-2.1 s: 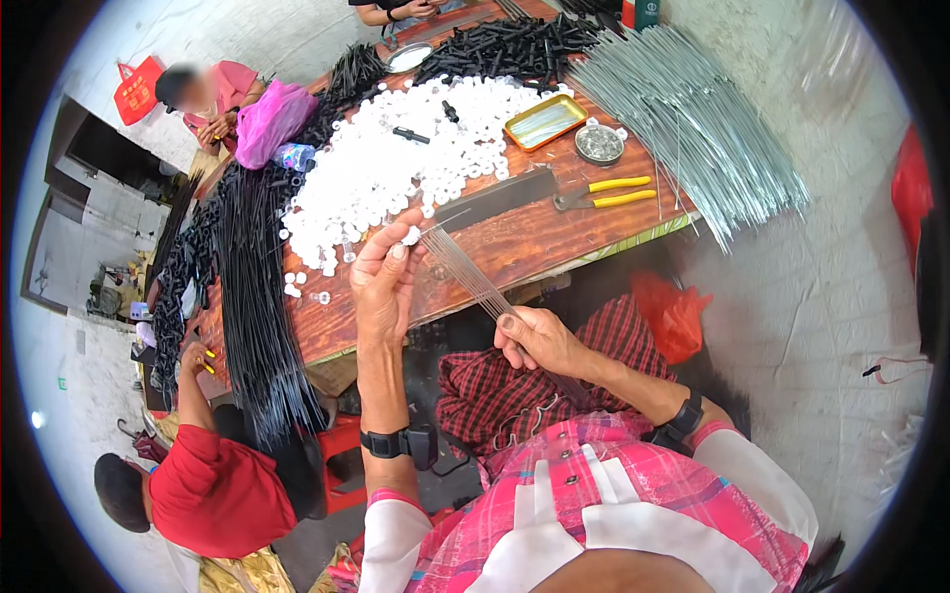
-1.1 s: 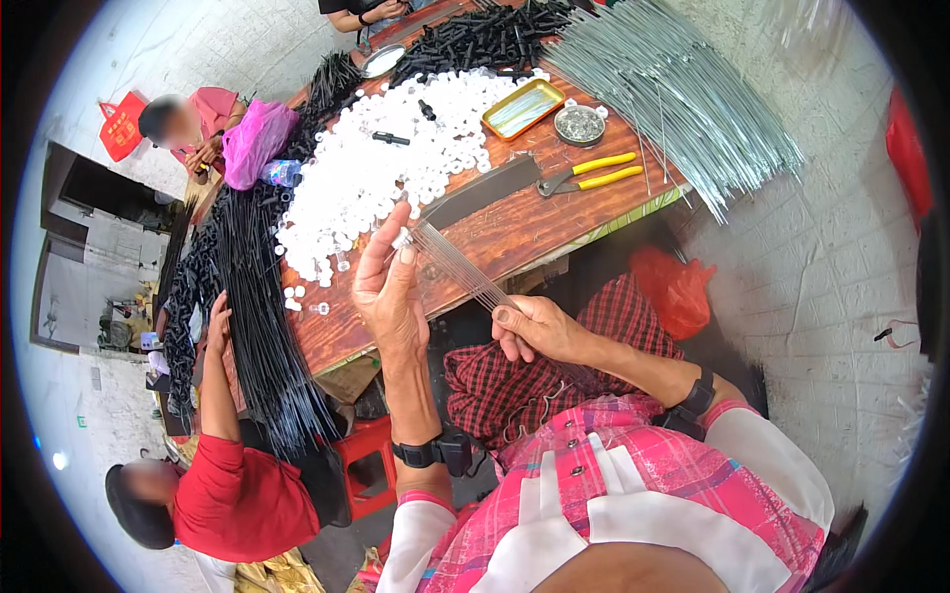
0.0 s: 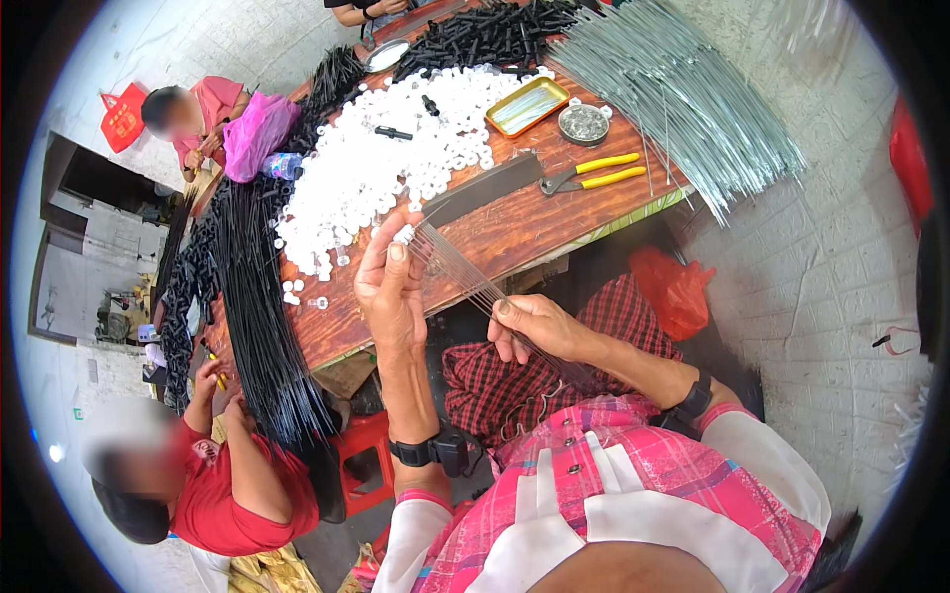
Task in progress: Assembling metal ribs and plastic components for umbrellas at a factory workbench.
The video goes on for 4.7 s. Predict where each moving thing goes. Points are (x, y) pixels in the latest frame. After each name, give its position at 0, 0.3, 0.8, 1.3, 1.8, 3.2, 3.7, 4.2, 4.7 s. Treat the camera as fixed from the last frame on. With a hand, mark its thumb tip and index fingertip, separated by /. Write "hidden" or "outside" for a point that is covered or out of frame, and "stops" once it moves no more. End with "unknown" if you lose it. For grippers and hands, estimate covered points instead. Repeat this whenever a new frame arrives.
umbrella rib bundle with white plastic hub: (484, 294) (481, 298) (487, 301) (487, 299) (484, 311) (503, 312) (506, 319) stops
left hand: (400, 249)/(394, 218) (394, 252)/(385, 219) (403, 252)/(400, 222) (401, 252)/(393, 223) (396, 264)/(383, 234) (407, 263)/(395, 251) (409, 267)/(392, 254) (409, 275)/(387, 248) (416, 266)/(396, 210)
right hand: (499, 304)/(497, 339) (498, 307)/(496, 344) (501, 311)/(498, 347) (503, 311)/(496, 343) (495, 318)/(488, 356) (459, 258)/(469, 275) (455, 263)/(468, 279) (458, 271)/(470, 286) (455, 269)/(458, 290)

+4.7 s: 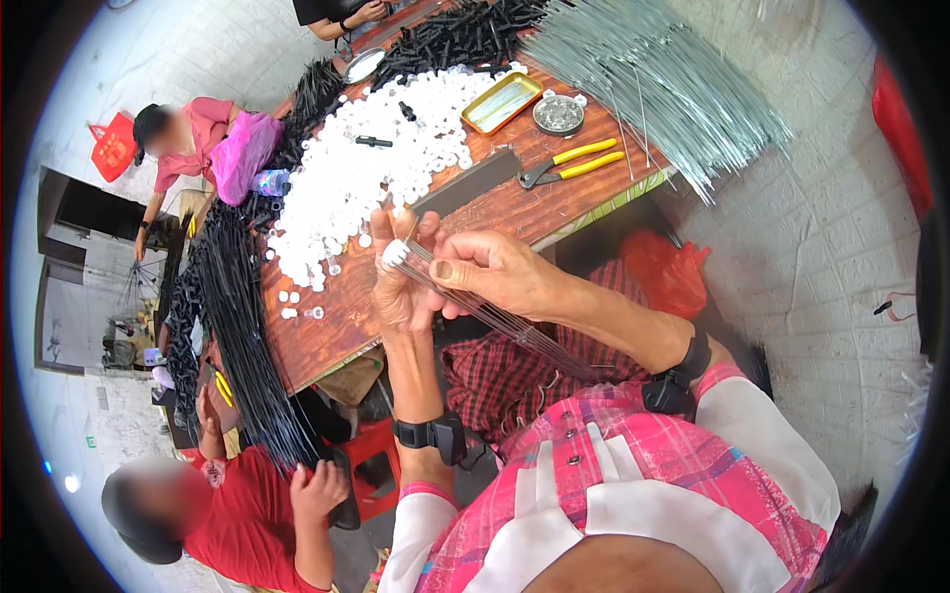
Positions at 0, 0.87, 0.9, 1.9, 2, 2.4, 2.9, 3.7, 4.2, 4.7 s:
umbrella rib bundle with white plastic hub: (493, 316) (487, 320) (486, 320) (485, 316) (486, 320) (487, 322) (472, 308) (492, 322) stops
left hand: (397, 268)/(375, 216) (409, 266)/(390, 233) (410, 267)/(392, 233) (408, 269)/(398, 231) (407, 270)/(399, 232) (410, 262)/(397, 230) (404, 263)/(389, 232) stops
right hand: (434, 267)/(440, 288) (446, 291)/(466, 286) (447, 293)/(470, 291) (454, 290)/(464, 288) (451, 290)/(463, 291) (452, 294)/(467, 292) (489, 322)/(500, 307) (522, 338)/(524, 326) stops

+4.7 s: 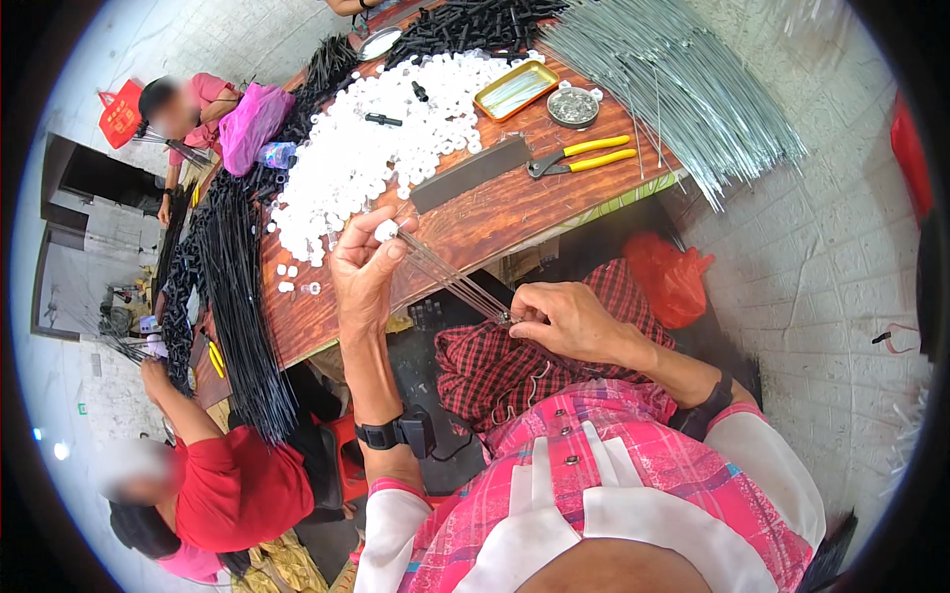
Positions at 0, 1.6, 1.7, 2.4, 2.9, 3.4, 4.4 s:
left hand: (400, 244)/(388, 210) (405, 236)/(391, 201) (403, 246)/(391, 210) (406, 243)/(396, 212) (417, 241)/(411, 211) (409, 243)/(401, 212) (406, 242)/(397, 215)
right hand: (518, 334)/(527, 317) (515, 327)/(522, 317) (517, 332)/(525, 324) (515, 322)/(521, 316) (526, 313)/(528, 311) (516, 310)/(519, 309) (516, 323)/(522, 313)

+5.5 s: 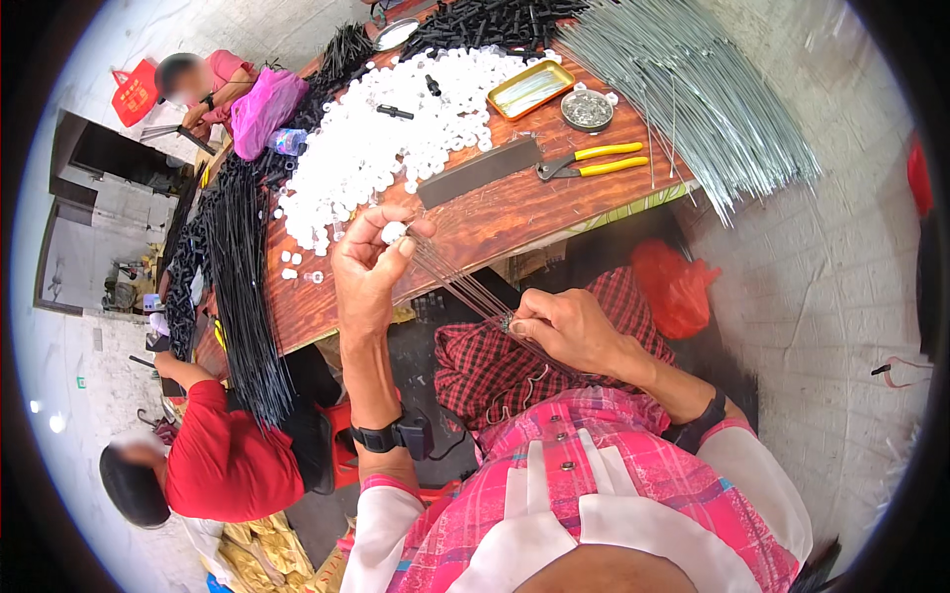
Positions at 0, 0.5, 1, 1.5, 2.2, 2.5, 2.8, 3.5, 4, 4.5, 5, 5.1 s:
umbrella rib bundle with white plastic hub: (497, 313) (495, 320) (493, 321) (494, 322) (478, 309) (479, 307) (481, 316) (492, 321) (494, 323) (495, 319) (497, 302) (499, 301)
left hand: (409, 242)/(403, 214) (412, 259)/(408, 232) (412, 255)/(402, 228) (411, 259)/(404, 226) (381, 237)/(378, 193) (391, 241)/(384, 192) (396, 253)/(390, 207) (413, 265)/(405, 221) (415, 263)/(402, 234) (429, 244)/(412, 221) (446, 216)/(432, 190) (448, 211)/(435, 184)
right hand: (517, 325)/(532, 322) (516, 332)/(529, 329) (522, 337)/(529, 331) (525, 332)/(534, 325) (517, 327)/(521, 319) (522, 321)/(527, 315) (523, 330)/(528, 323) (528, 334)/(537, 332) (527, 334)/(531, 328) (518, 280)/(508, 260) (485, 228)/(456, 194) (487, 225)/(458, 194)

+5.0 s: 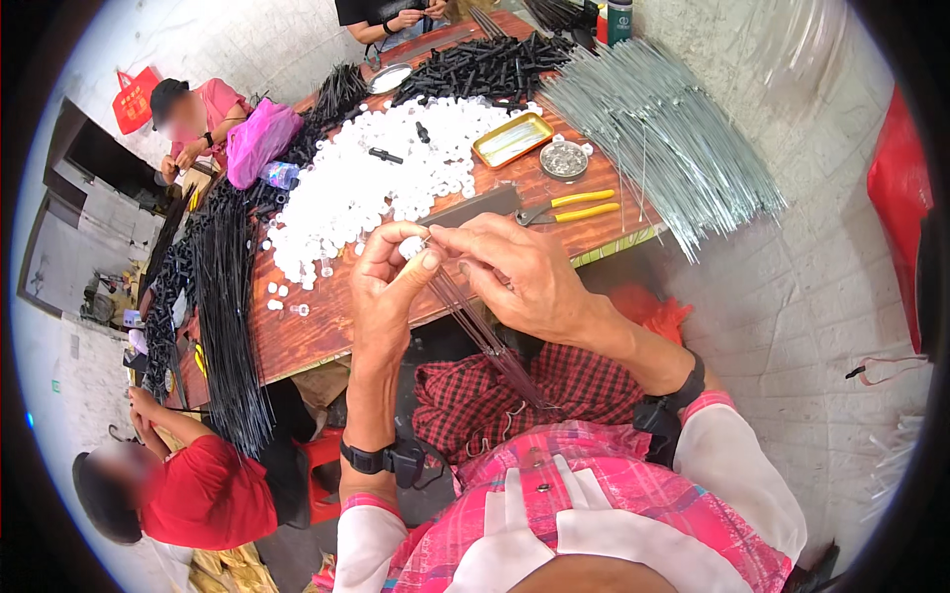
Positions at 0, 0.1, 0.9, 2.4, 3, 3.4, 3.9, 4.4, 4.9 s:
umbrella rib bundle with white plastic hub: (481, 334) (482, 333) (486, 331) (428, 324) (428, 354) (416, 360) (404, 358) (404, 371) (413, 359)
left hand: (436, 254)/(424, 231) (439, 251)/(427, 225) (448, 253)/(437, 230) (330, 209)/(349, 185) (357, 251)/(373, 237) (352, 264)/(375, 245) (339, 255)/(376, 242) (303, 279)/(326, 269) (331, 266)/(358, 224)
right hand: (471, 267)/(447, 235) (473, 264)/(449, 235) (456, 235)/(456, 240) (465, 341)/(467, 330) (449, 380)/(443, 390) (463, 332)/(451, 323) (408, 261)/(376, 244) (543, 217)/(535, 208) (592, 229)/(594, 212)

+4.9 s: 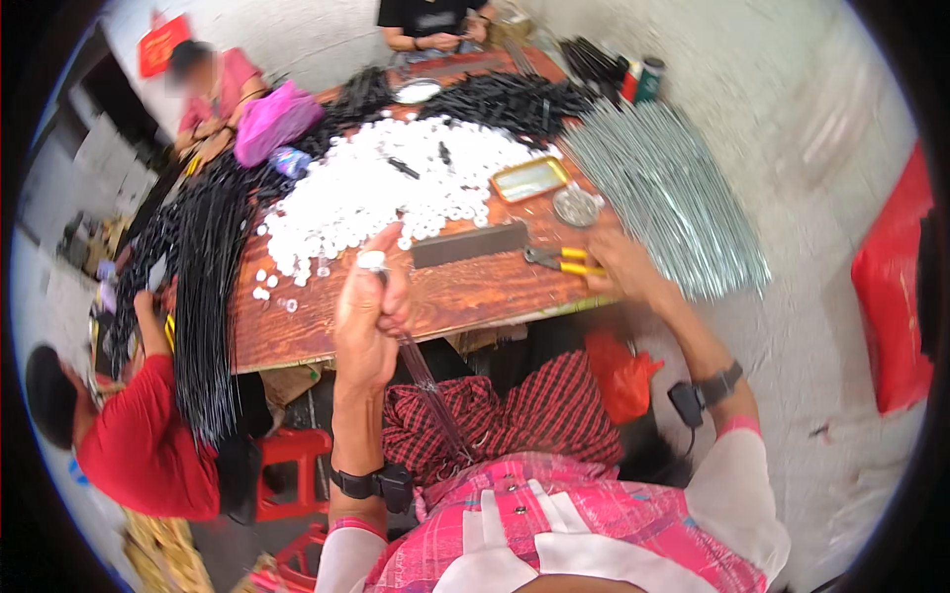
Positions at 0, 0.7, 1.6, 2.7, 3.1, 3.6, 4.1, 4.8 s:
umbrella rib bundle with white plastic hub: (420, 375) (426, 380) (423, 392) (427, 383) (433, 386) (438, 385) stops
yellow-handled cutting pliers: (568, 261) (498, 289) (503, 320) (493, 295) (508, 298) (516, 296) stops
left hand: (355, 268)/(383, 231) (396, 272)/(427, 238) (403, 293)/(427, 262) (406, 279)/(421, 252) (419, 279)/(430, 251) (426, 275)/(435, 245) (434, 277)/(445, 248) (421, 273)/(441, 248)
right hand: (591, 275)/(595, 259) (506, 313)/(531, 334) (519, 284)/(534, 352) (506, 327)/(530, 325) (526, 289)/(540, 325) (533, 269)/(532, 325) (541, 287)/(553, 328) (537, 331)/(515, 309)

